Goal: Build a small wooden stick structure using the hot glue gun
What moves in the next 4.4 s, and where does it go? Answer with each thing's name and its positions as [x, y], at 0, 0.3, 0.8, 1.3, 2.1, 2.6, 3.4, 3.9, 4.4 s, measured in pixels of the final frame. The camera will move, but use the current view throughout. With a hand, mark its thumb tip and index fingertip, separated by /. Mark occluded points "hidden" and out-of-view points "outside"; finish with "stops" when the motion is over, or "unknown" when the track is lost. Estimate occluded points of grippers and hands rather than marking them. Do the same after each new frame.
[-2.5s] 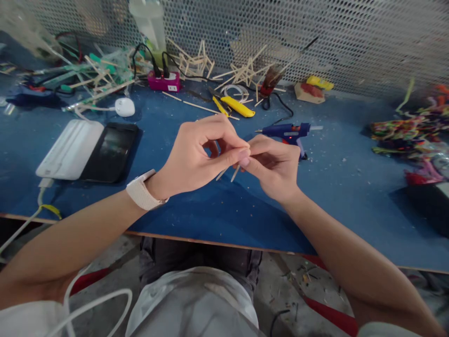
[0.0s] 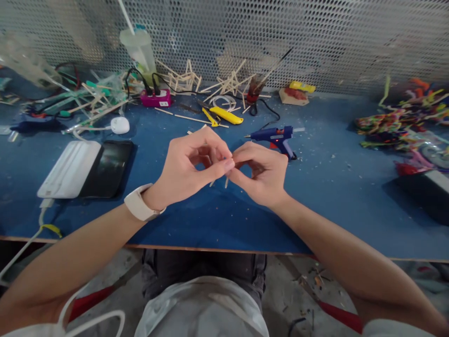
V-shaped wooden stick piece: [226, 174] [224, 174] [223, 174] [222, 170] [225, 169] [226, 170] [224, 161] [218, 156] [215, 152]
left hand: [242, 164]/[229, 161] [246, 172]/[226, 162] [241, 163]/[213, 163] [231, 146]/[214, 156] [232, 155]/[226, 159] [234, 159]/[227, 160] [234, 156]/[230, 156] [229, 153]/[227, 154] [227, 153]/[227, 159]
right hand: [218, 175]/[225, 170] [217, 175]/[225, 171] [213, 170]/[223, 173] [213, 170]/[223, 173] [220, 168]/[223, 164] [223, 166]/[226, 167] [224, 157]/[224, 160] [273, 121]/[292, 87] unknown

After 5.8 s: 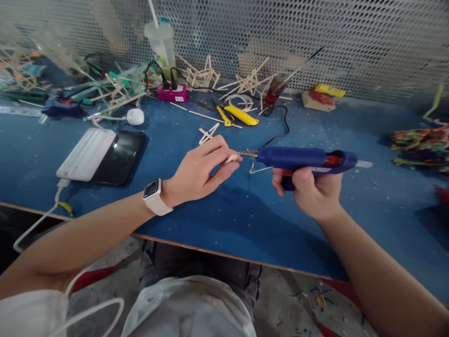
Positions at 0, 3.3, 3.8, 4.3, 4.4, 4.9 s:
blue hot glue gun: [306, 160] [299, 165] [298, 165] [294, 166] [291, 167] hidden
right hand: [292, 169]/[279, 179] [285, 176]/[283, 186] [287, 178]/[283, 182] [288, 178]/[283, 183] [289, 177]/[280, 180] [294, 173]/[281, 176]

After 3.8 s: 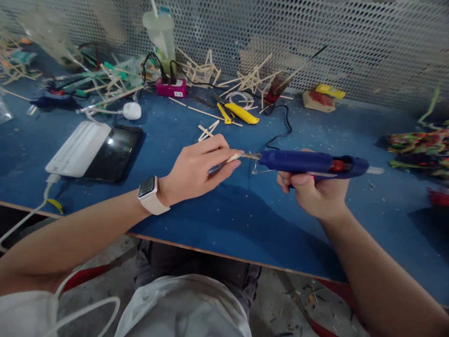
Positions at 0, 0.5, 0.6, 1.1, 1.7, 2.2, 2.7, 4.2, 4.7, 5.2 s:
blue hot glue gun: [311, 163] [310, 163] [310, 164] [317, 163] [314, 163] [309, 164] [312, 165] [292, 144] stops
V-shaped wooden stick piece: [231, 159] [231, 159] [231, 159] [233, 159] [232, 160] [232, 160] [233, 159] [247, 166] [241, 153] [242, 168]
left hand: [237, 162]/[236, 164] [237, 162]/[238, 161] [237, 162]/[238, 163] [238, 164]/[239, 164] [238, 163]/[238, 167] [238, 164]/[238, 167] [238, 164]/[236, 167] [245, 169]/[244, 165] [240, 156]/[240, 155] [243, 173]/[245, 168]
right hand: [289, 178]/[284, 182] [291, 177]/[284, 183] [292, 177]/[281, 180] [297, 173]/[283, 176] [297, 177]/[281, 176] [293, 178]/[279, 173] [299, 178]/[281, 172] [285, 153]/[291, 155] [315, 130]/[321, 124] [296, 149]/[319, 151]

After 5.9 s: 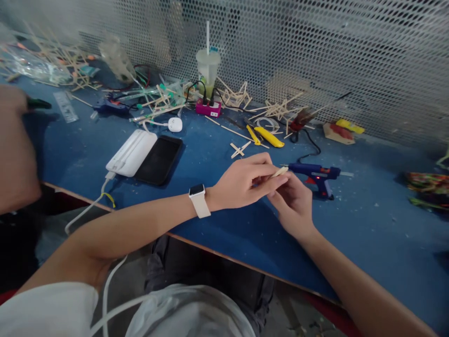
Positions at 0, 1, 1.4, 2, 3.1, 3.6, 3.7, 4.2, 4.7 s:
V-shaped wooden stick piece: [279, 173] [285, 188] [287, 192] [287, 198] stops
left hand: [293, 180]/[267, 192] [288, 184]/[289, 172] [293, 184]/[290, 176] [295, 191]/[303, 185] [297, 190]/[298, 183] [302, 194]/[299, 185] [304, 195]/[296, 185] [305, 197]/[294, 188] [292, 191]/[304, 192]
right hand: [261, 192]/[265, 181] [279, 186]/[281, 183] [291, 188]/[284, 187] [281, 197]/[283, 191] [282, 196]/[281, 192] [282, 197]/[283, 192] [282, 196]/[282, 192] [282, 197]/[281, 193] [285, 194]/[284, 190]

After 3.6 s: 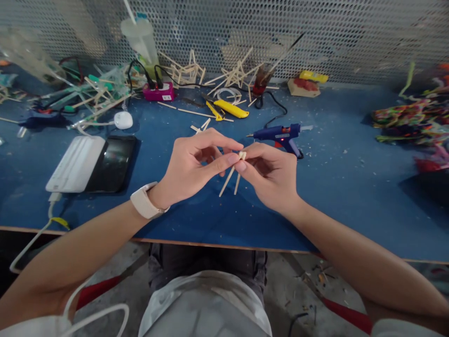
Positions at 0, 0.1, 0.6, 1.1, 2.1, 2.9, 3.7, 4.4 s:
V-shaped wooden stick piece: [235, 171] [235, 172] [235, 172] [237, 170] [239, 165] [237, 191] [238, 184] [236, 179]
left hand: [246, 160]/[245, 152] [247, 162]/[242, 153] [248, 163]/[240, 157] [237, 160]/[250, 158] [228, 137]/[217, 156] [243, 158]/[233, 152] [239, 157]/[225, 161] [237, 169]/[224, 166]
right hand: [229, 170]/[234, 164] [228, 169]/[234, 164] [228, 170]/[233, 165] [231, 166]/[236, 161] [235, 159]/[239, 159] [228, 188]/[227, 187] [231, 183]/[231, 186] [229, 178]/[233, 179]

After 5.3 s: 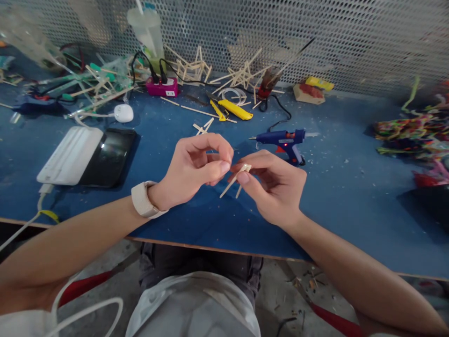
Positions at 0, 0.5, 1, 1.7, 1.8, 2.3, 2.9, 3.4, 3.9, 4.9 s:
V-shaped wooden stick piece: [239, 179] [239, 180] [239, 179] [237, 179] [237, 179] [238, 178] [244, 178] [251, 166] [251, 165] [258, 167]
left hand: [240, 169]/[228, 167] [244, 170]/[228, 166] [241, 164]/[230, 165] [241, 164]/[227, 163] [241, 165]/[227, 163] [236, 158]/[226, 159] [238, 159]/[228, 162] [235, 149]/[234, 154] [241, 157]/[242, 160] [246, 161]/[251, 161]
right hand: [229, 181]/[236, 174] [231, 178]/[236, 174] [232, 175]/[235, 175] [230, 179]/[233, 174] [230, 178]/[233, 174] [231, 177]/[233, 174] [223, 185]/[234, 184] [232, 169]/[237, 165] [238, 162]/[244, 164] [249, 159]/[250, 169]

